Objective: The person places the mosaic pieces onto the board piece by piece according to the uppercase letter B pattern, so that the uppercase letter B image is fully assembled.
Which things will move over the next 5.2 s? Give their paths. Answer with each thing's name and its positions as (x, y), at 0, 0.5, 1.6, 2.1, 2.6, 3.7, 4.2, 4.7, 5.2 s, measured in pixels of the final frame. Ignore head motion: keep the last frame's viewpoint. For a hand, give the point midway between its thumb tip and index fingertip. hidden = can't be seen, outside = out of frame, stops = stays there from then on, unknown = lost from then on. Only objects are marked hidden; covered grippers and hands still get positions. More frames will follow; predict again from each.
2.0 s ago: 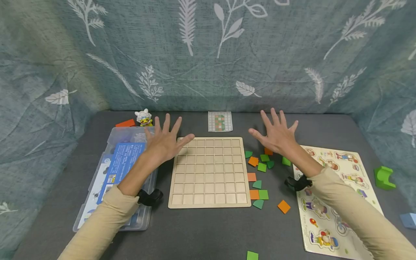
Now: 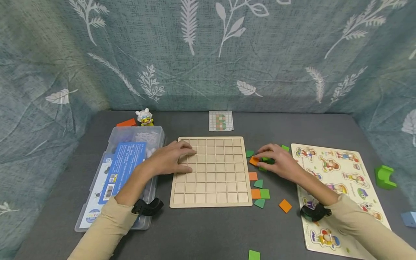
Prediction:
orange square tile: (254, 161) (254, 161) (236, 153) (203, 152) stops
light green square tile: (265, 158) (265, 158) (265, 158) (265, 158) (265, 158) (265, 158) (265, 156) (261, 155) (216, 151)
right hand: (246, 162) (244, 164) (226, 155) (196, 153) (194, 153) (258, 156) (256, 159) (251, 156) (207, 152)

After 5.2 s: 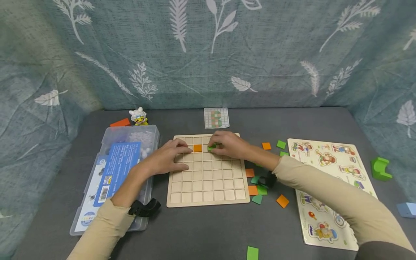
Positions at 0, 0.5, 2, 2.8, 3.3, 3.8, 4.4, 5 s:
dark green quarter-circle tile: (245, 150) (245, 150) (245, 150) (246, 149) (225, 141) (219, 137) (215, 147) (215, 148)
right hand: (203, 150) (199, 150) (241, 151) (235, 150) (215, 143) (208, 137) (206, 146) (252, 143)

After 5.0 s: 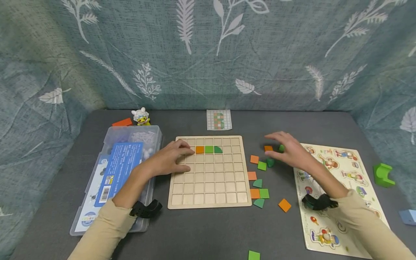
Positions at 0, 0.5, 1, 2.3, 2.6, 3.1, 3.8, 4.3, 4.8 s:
light green square tile: (282, 148) (284, 148) (283, 148) (200, 159) stops
right hand: (255, 146) (272, 148) (273, 150) (193, 162) (191, 161) (199, 160) (260, 150) (259, 151) (256, 150)

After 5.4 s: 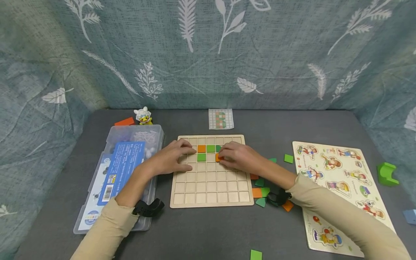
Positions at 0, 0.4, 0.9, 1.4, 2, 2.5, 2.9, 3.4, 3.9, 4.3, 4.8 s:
pale orange square tile: (254, 176) (254, 176) (254, 176) (254, 176) (253, 175) (250, 171) (210, 169) (201, 167) stops
right hand: (212, 160) (212, 159) (228, 157) (247, 173) (242, 176) (238, 172) (201, 169) (192, 167) (197, 168) (246, 158) (255, 166)

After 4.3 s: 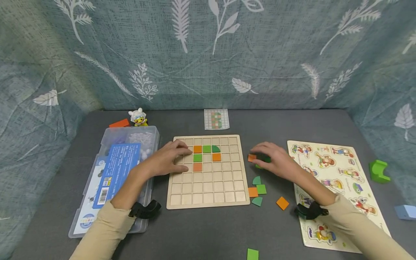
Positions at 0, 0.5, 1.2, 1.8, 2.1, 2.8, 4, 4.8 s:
light green square tile: (259, 165) (260, 164) (257, 161) (209, 167) stops
right hand: (242, 158) (251, 166) (250, 165) (202, 169) (200, 169) (205, 171) (257, 165) (257, 165)

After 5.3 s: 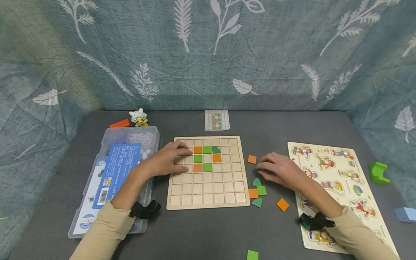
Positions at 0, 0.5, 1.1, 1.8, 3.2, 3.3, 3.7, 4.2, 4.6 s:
dark green quarter-circle tile: (259, 168) (223, 170) (216, 168) (216, 167) (217, 167) (217, 167) (217, 167) (217, 167) hidden
light green square tile: (261, 191) (261, 191) (261, 191) (261, 191) (262, 190) (261, 190) (261, 190) (240, 184) (204, 178)
right hand: (247, 170) (214, 171) (206, 169) (209, 168) (256, 193) (256, 194) (255, 193) (233, 186) (199, 179)

